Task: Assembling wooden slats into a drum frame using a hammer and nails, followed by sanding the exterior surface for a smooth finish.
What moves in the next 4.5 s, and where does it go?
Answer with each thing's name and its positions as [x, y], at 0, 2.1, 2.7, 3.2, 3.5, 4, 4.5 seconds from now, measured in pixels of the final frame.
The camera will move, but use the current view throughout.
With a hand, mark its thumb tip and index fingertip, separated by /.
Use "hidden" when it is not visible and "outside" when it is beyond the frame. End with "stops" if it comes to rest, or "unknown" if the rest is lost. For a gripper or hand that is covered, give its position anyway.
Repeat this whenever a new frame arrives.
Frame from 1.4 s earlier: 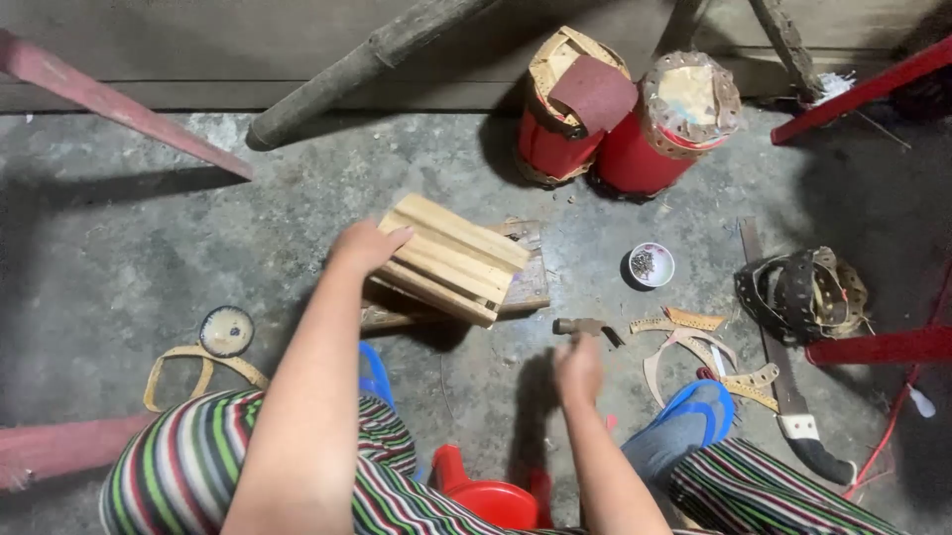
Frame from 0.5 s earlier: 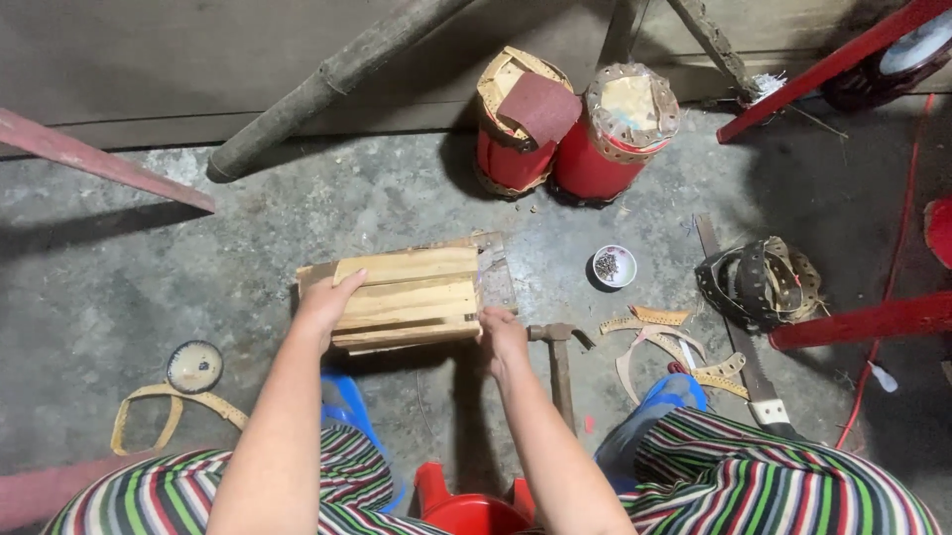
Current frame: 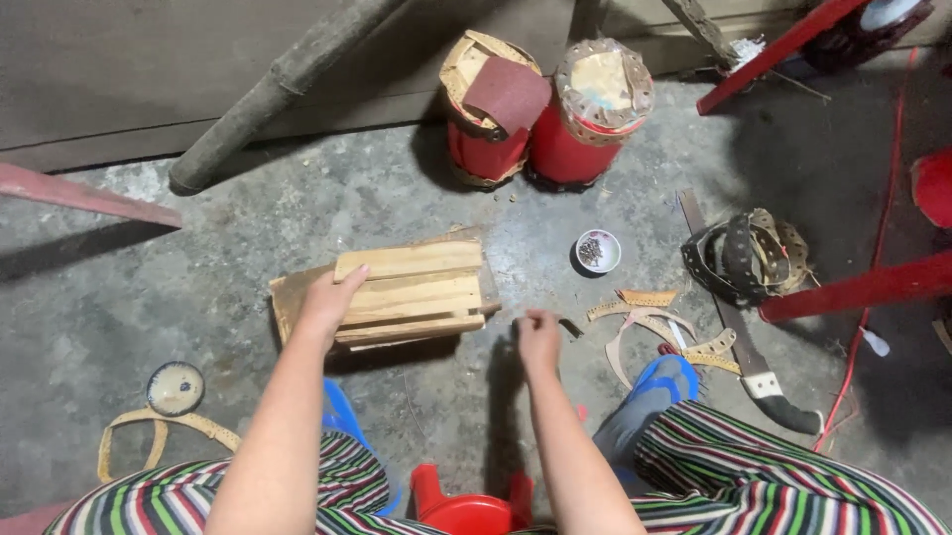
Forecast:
wooden slat drum frame: [411, 293] [380, 288] [380, 288] [400, 311] [412, 305] [407, 294] [397, 302]
claw hammer: [553, 333] hidden [714, 298] [815, 362] [815, 361] [632, 322] [549, 323]
left hand: [375, 268]/[356, 279] [469, 335]/[473, 337] [484, 384]/[475, 343] [441, 334]/[424, 296] [412, 321]/[397, 281] [369, 338]/[349, 299] [368, 333]/[354, 303]
right hand: [527, 319]/[529, 315] [755, 125]/[756, 121] [698, 333]/[730, 322] [790, 405]/[830, 408] [789, 403]/[835, 395] [586, 340]/[598, 323] [550, 355]/[547, 338]

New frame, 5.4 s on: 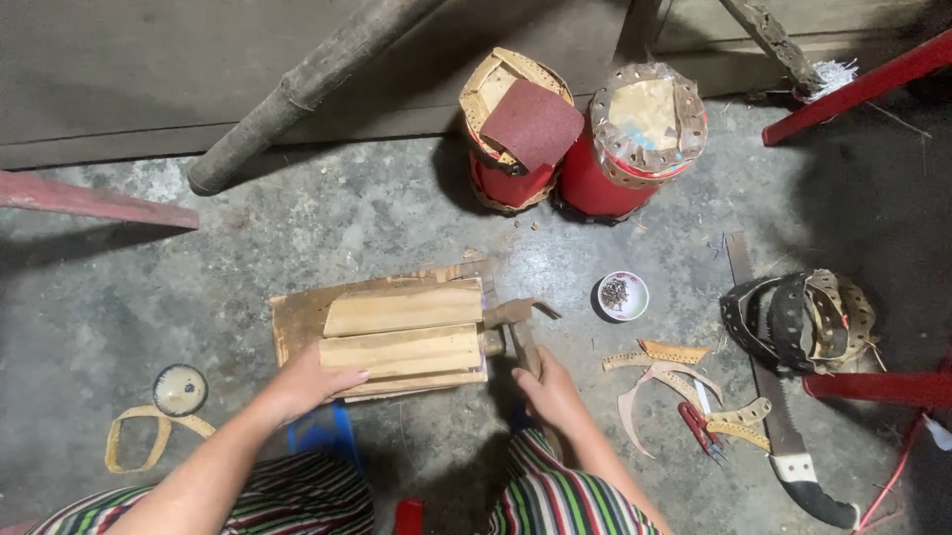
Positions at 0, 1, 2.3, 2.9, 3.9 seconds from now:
claw hammer: [521, 331] [522, 321] [518, 318] [512, 323] [566, 342]
right hand: [514, 373]/[520, 366] [518, 363]/[523, 336] [515, 361]/[525, 344] [514, 365]/[523, 351] [554, 377]/[565, 369]

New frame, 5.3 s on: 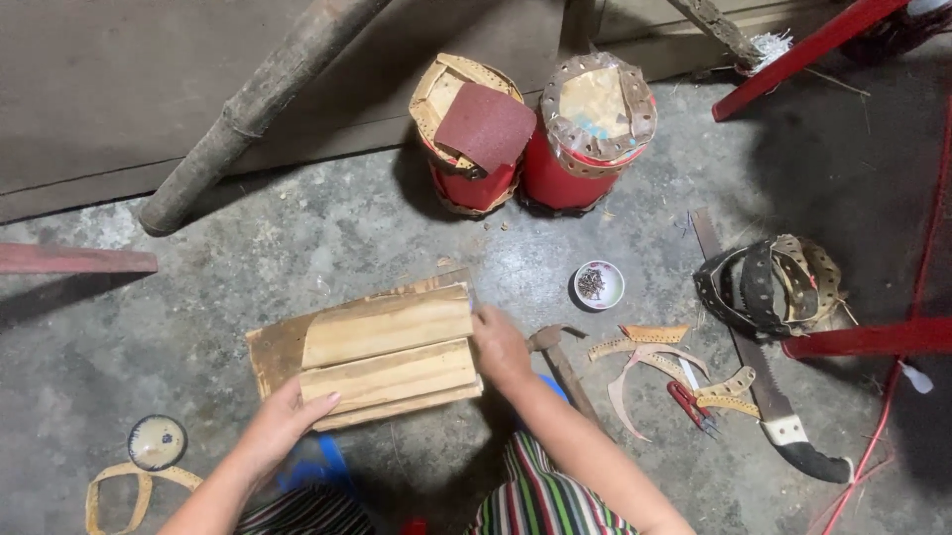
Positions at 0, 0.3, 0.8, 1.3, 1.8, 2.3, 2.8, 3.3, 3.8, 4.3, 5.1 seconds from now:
wooden slat drum frame: [390, 354] [386, 346] [411, 346] [396, 347] [384, 345] [379, 354] [375, 350] [377, 347] [390, 338] [358, 337] [364, 337]
left hand: [338, 397]/[336, 378] [319, 371]/[331, 364] [327, 338]/[351, 343] [335, 342]/[352, 344] [303, 328]/[332, 324] [316, 339]/[318, 312] [267, 349]/[301, 320] [288, 363]/[318, 328] [283, 367]/[356, 380] [281, 343]/[341, 325] [309, 333]/[305, 293]
right hand: [464, 332]/[466, 323] [472, 317]/[484, 316] [468, 359]/[480, 299] [446, 358]/[450, 317] [436, 358]/[447, 305] [428, 370]/[426, 307] [414, 345]/[429, 276] [397, 319]/[378, 283] [425, 283]/[412, 261] [378, 369]/[351, 358] [335, 302]/[340, 288]

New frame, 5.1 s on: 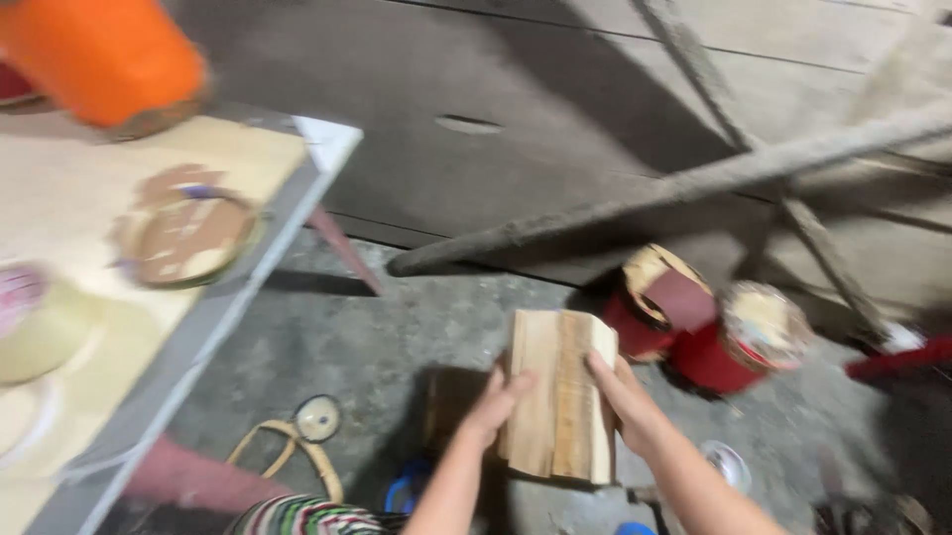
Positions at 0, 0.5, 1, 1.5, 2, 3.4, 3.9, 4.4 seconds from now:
wooden slat drum frame: [561, 395] [544, 401] [540, 430] [535, 429] [531, 426] [524, 423] stops
claw hammer: [650, 502] [650, 502] [650, 502] [650, 502] [650, 502] hidden outside [656, 522]
left hand: [534, 373]/[515, 350] [548, 404]/[522, 364] [555, 404]/[525, 365] [550, 396]/[531, 388] [519, 414]/[493, 405] [450, 439]/[451, 372] [444, 424]/[435, 363] [488, 443]/[489, 374]
right hand: [590, 354]/[573, 352] [520, 357]/[490, 359] [585, 435]/[564, 425] [592, 439]/[565, 436] [610, 443]/[602, 441] [869, 530]/[894, 497] outside outside

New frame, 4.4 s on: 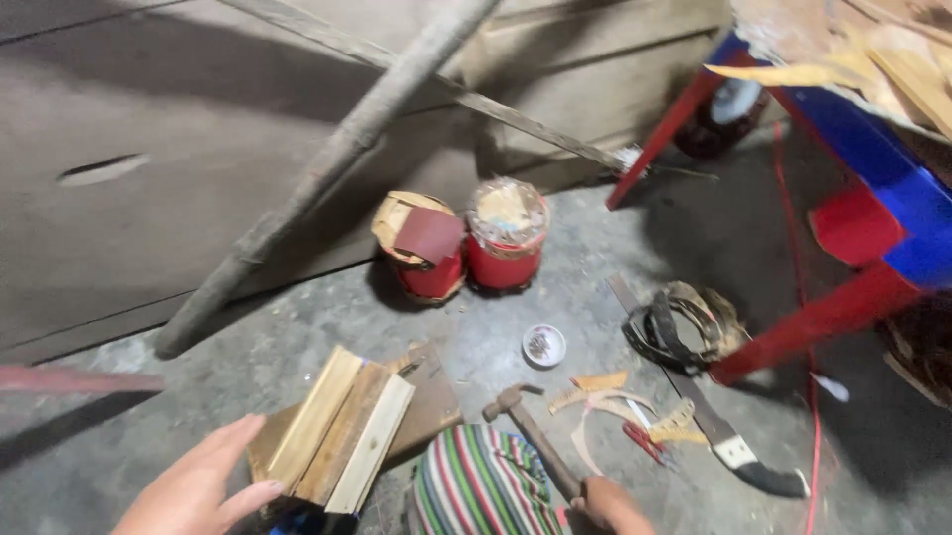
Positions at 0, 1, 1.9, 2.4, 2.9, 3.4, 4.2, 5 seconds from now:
wooden slat drum frame: [339, 431] [341, 426] [339, 432] [364, 415] [369, 415] [370, 412] [363, 423] [364, 423]
claw hammer: [525, 419] [387, 463] stops
sandpaper sheet: [428, 235] [420, 232] [320, 363] [326, 428] [328, 417] [332, 451] [352, 389] [357, 350]
left hand: [277, 489]/[257, 420] [289, 514]/[275, 513] [312, 507]/[308, 474] [302, 464]/[326, 460] [307, 458]/[328, 458] [310, 464]/[330, 461] [300, 467]/[322, 463] [303, 466]/[323, 462]
right hand: [573, 502]/[584, 502] [431, 233]/[481, 228] [377, 369]/[311, 377] [356, 454]/[316, 451] [367, 440]/[320, 436] [369, 472]/[323, 476] [375, 416]/[365, 398] [407, 386]/[354, 358]

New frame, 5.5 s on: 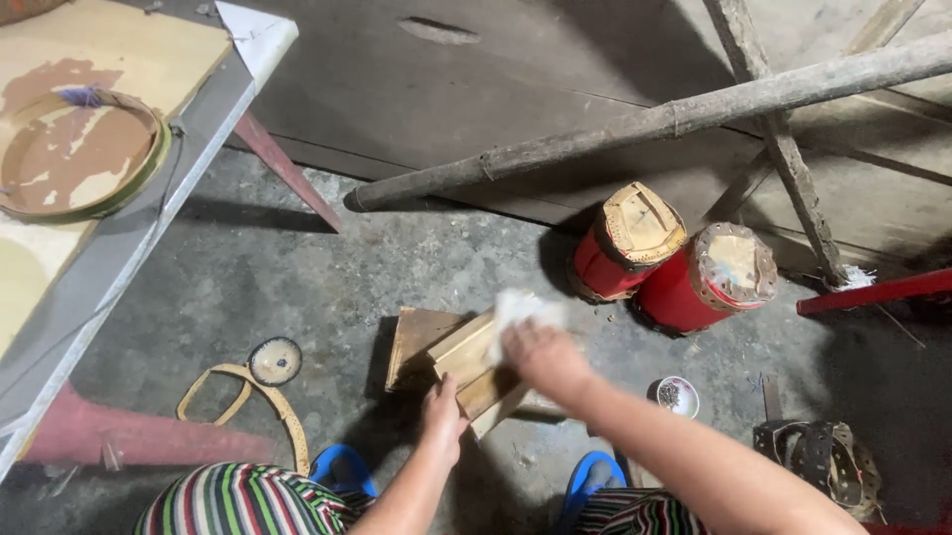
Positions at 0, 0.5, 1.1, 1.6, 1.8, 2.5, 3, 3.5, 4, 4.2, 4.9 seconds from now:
wooden slat drum frame: [491, 364] [496, 360] [492, 362] [500, 359] [491, 360] [501, 352] [499, 353] [504, 362] [517, 364] [518, 356] [506, 360]
sandpaper sheet: [527, 324] [509, 356] [535, 324] [494, 363] [546, 324] [505, 383] [517, 376] [520, 317] [589, 312] [552, 323] [573, 321]
left hand: [448, 372]/[455, 378] [447, 372]/[460, 375] [447, 370]/[453, 376] [449, 372]/[457, 378] [450, 371]/[455, 376] [449, 368]/[462, 375] [448, 369]/[460, 373] [488, 384]/[489, 374] [501, 406]/[502, 386] [504, 402]/[506, 385] [484, 383]/[488, 373]
right hand: [532, 373]/[509, 335] [522, 392]/[490, 364] [531, 375]/[506, 337] [495, 395]/[465, 381] [527, 360]/[524, 343] [500, 416]/[473, 394] [509, 410]/[489, 382] [546, 346]/[523, 313] [575, 332]/[573, 310] [550, 359]/[535, 333] [567, 349]/[547, 320]

